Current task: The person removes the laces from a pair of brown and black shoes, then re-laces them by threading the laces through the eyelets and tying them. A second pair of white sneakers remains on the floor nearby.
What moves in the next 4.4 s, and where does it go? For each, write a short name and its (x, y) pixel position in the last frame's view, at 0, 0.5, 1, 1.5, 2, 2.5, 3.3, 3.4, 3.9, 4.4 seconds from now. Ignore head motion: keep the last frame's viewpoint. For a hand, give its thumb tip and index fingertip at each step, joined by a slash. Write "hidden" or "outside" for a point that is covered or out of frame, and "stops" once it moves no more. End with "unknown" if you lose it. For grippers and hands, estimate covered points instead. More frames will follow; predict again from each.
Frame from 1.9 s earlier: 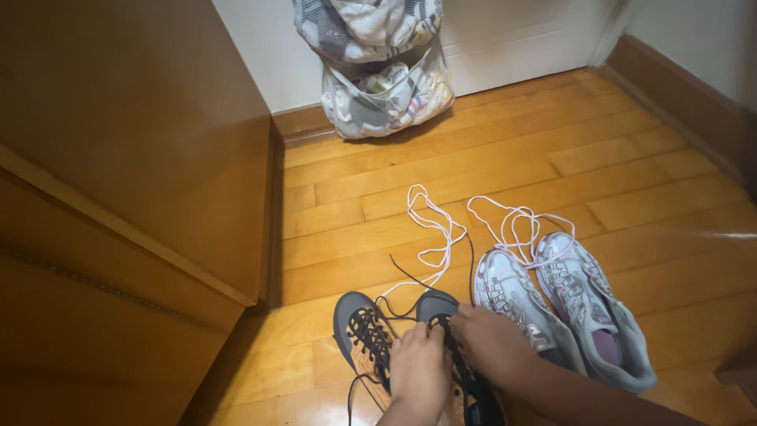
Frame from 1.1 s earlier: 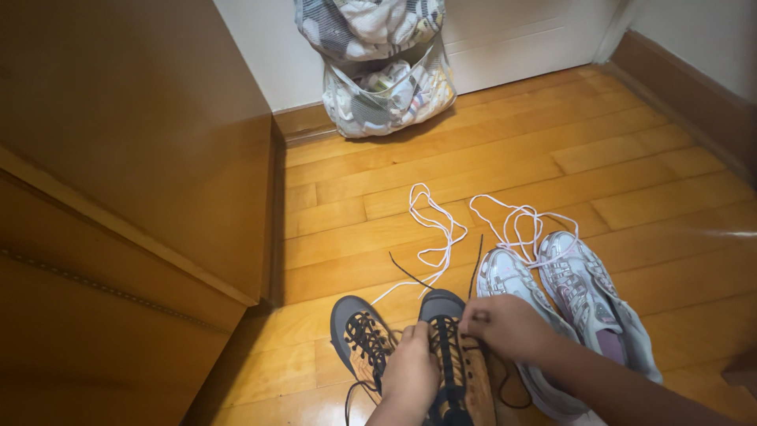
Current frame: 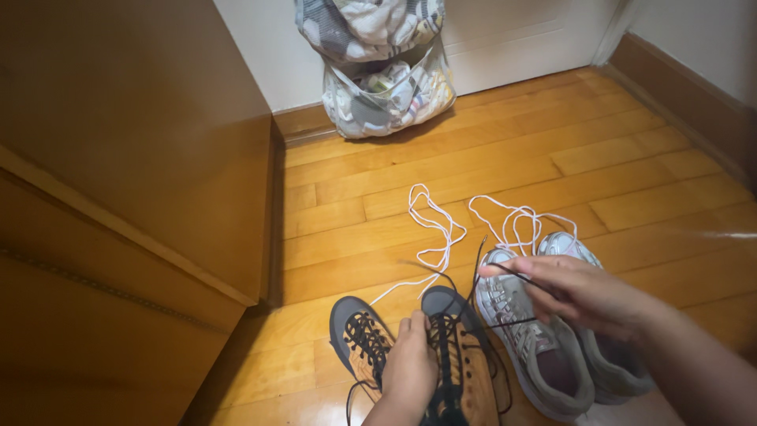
brown and black shoe: (457, 359) (457, 360) (457, 362) (463, 364) (465, 373) (465, 374) (465, 370) (466, 369) (467, 364) (467, 361)
black shoelace: (491, 302) (505, 304) (456, 333) (489, 308) (497, 306) (485, 316) stops
left hand: (424, 350)/(425, 328) (425, 351)/(427, 337) (439, 349)/(437, 339) (441, 352)/(437, 337) (442, 351)/(439, 337) (450, 341)/(446, 342) (440, 358)/(435, 362) (445, 350)/(441, 354) (452, 358)/(438, 364) (445, 354)/(439, 359)
right hand: (518, 263)/(493, 273) (524, 241)/(497, 238) (463, 343)/(460, 339) (513, 264)/(507, 272) (518, 240)/(514, 243) (474, 371)/(494, 359) (489, 361)/(494, 354) (489, 362)/(498, 360) (482, 356)/(494, 354) (488, 361)/(497, 355)

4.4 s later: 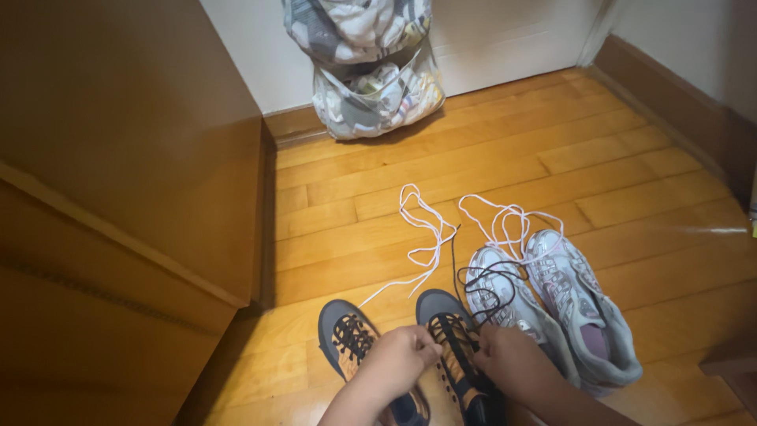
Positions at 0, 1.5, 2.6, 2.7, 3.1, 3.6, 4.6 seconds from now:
black shoelace: (473, 310) (469, 313) (427, 320) (427, 319) (439, 315) (438, 313) (426, 297)
left hand: (435, 351)/(429, 356) (424, 342)/(430, 331) (352, 304)/(362, 301) (354, 298)/(360, 296) (440, 343)/(422, 312) (436, 375)/(436, 349) (448, 376)/(428, 341)
right hand: (478, 357)/(487, 352) (470, 353)/(478, 355) (465, 339)/(474, 338) (465, 339)/(474, 338) (469, 344)/(477, 342) (469, 334)/(457, 325) (430, 328)/(432, 318)

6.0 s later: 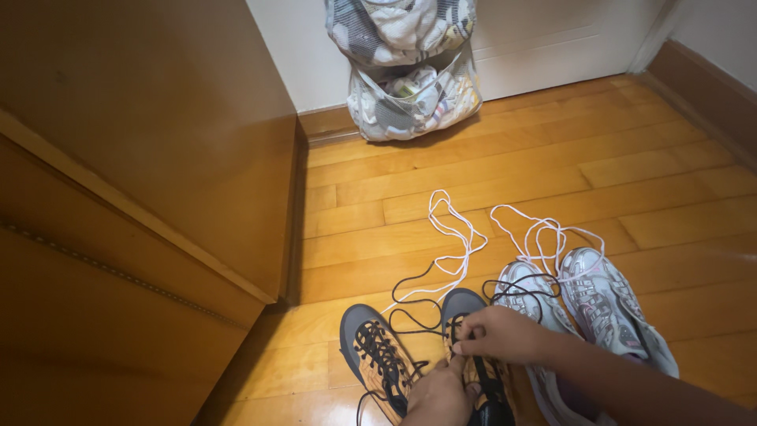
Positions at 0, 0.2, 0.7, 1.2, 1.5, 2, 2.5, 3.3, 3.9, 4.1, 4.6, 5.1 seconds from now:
black shoelace: (461, 317) (464, 315) (470, 318) (490, 323) (490, 319) (494, 326) (491, 310) (495, 312) (493, 297) (494, 289) stops
left hand: (477, 390)/(457, 355) (479, 390)/(460, 356) (477, 389)/(458, 354) (477, 390)/(459, 353) (479, 391)/(461, 352) (477, 390)/(459, 353) (478, 390)/(460, 357) (460, 350)/(443, 333) (458, 337)/(466, 322) (473, 327)/(473, 323) (461, 315)/(462, 311) (454, 342)/(457, 337)
right hand: (466, 352)/(473, 350) (466, 342)/(468, 345) (476, 324)/(471, 329) (515, 310)/(507, 322) (506, 319)/(500, 330) (492, 299)/(505, 299) (460, 344)/(465, 336) (489, 351)/(496, 343) (486, 275)/(487, 268) (506, 305)/(507, 313) (481, 372)/(491, 361) (481, 324)/(480, 316)

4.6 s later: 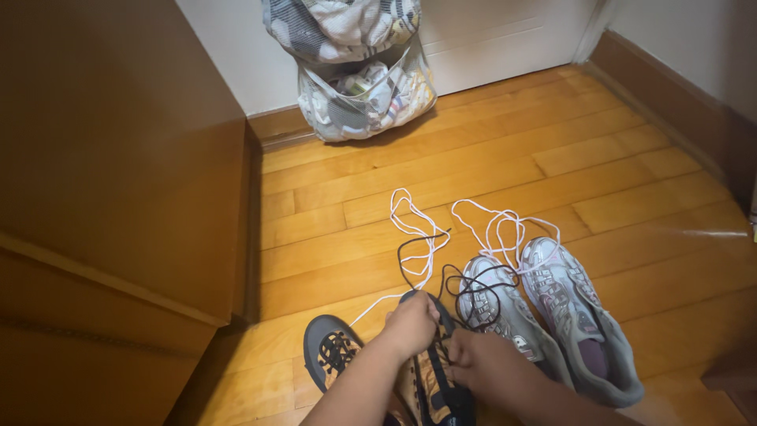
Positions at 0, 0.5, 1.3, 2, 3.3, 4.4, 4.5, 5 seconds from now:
black shoelace: (459, 293) (457, 289) (452, 302) (460, 306) (444, 326) (467, 309) (473, 309) (465, 298)
left hand: (429, 317)/(431, 313) (423, 348)/(425, 342) (443, 373)/(438, 369) (462, 366)/(456, 364) (375, 312)/(397, 308) (445, 375)/(443, 367) (445, 375)/(441, 364) (423, 336)/(425, 322)
right hand: (450, 376)/(460, 363) (449, 326)/(447, 317) (457, 331)/(460, 327) (459, 304)/(466, 302) (464, 334)/(466, 325) (450, 299)/(451, 302) (461, 270)/(458, 280) (468, 285)/(473, 267)

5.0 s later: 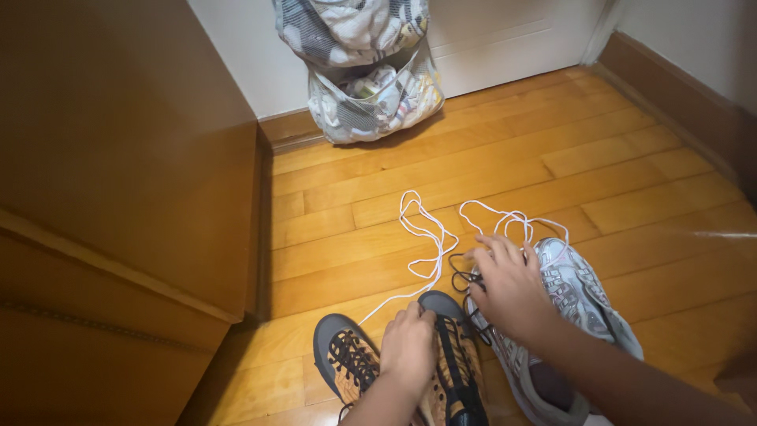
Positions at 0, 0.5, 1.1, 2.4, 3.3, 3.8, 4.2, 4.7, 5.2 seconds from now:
black shoelace: (471, 296) (474, 303) (480, 301) (458, 314) (428, 325) (432, 324) (442, 323) stops
left hand: (429, 334)/(431, 321) (400, 328)/(397, 324) (405, 339)/(407, 322) (405, 332)/(404, 325) (272, 324)/(280, 335) (385, 316)/(384, 313) (431, 348)/(426, 333) (430, 338)/(424, 333) (430, 336)/(424, 335)
right hand: (473, 283)/(478, 265) (467, 357)/(476, 351) (470, 356)/(477, 350) (465, 361)/(475, 353) (469, 356)/(475, 349) (459, 351)/(472, 344) (461, 341)/(470, 336) (461, 341)/(453, 329) (461, 346)/(465, 334)

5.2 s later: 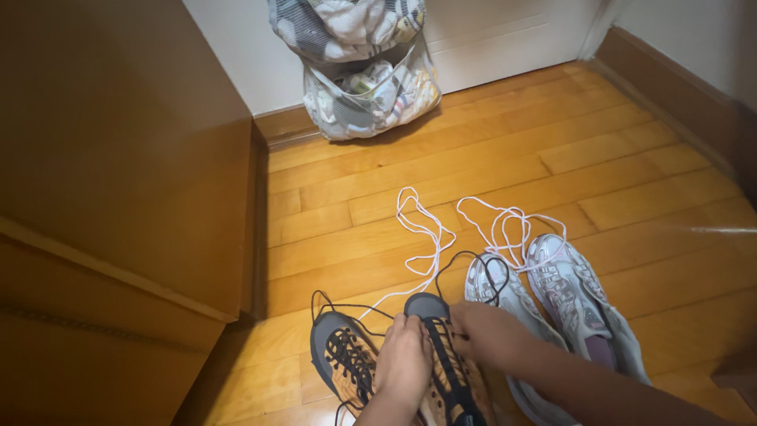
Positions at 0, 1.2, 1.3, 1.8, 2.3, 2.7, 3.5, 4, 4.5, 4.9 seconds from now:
brown and black shoe: (448, 364) (450, 383) (450, 383) (444, 375) (442, 374) (446, 365) (444, 362) (446, 364) stops
black shoelace: (438, 317) (432, 332) (431, 332) (415, 329) (428, 320) (420, 316) (421, 316) (431, 317) stops
left hand: (426, 333)/(419, 331) (393, 334)/(389, 338) (370, 327)/(378, 336) (309, 286)/(315, 281) (414, 342)/(407, 327) (459, 378)/(445, 347) (460, 398)/(444, 350) (456, 392)/(432, 342) (422, 389)/(422, 358) (446, 387)/(423, 368)
right hand: (456, 342)/(461, 330) (471, 368)/(469, 346) (472, 366)/(467, 339) (461, 361)/(469, 357) (455, 361)/(467, 355) (433, 337)/(434, 334) (432, 340)/(431, 325) (440, 308)/(440, 315) (432, 324)/(438, 321) (443, 342)/(449, 340)

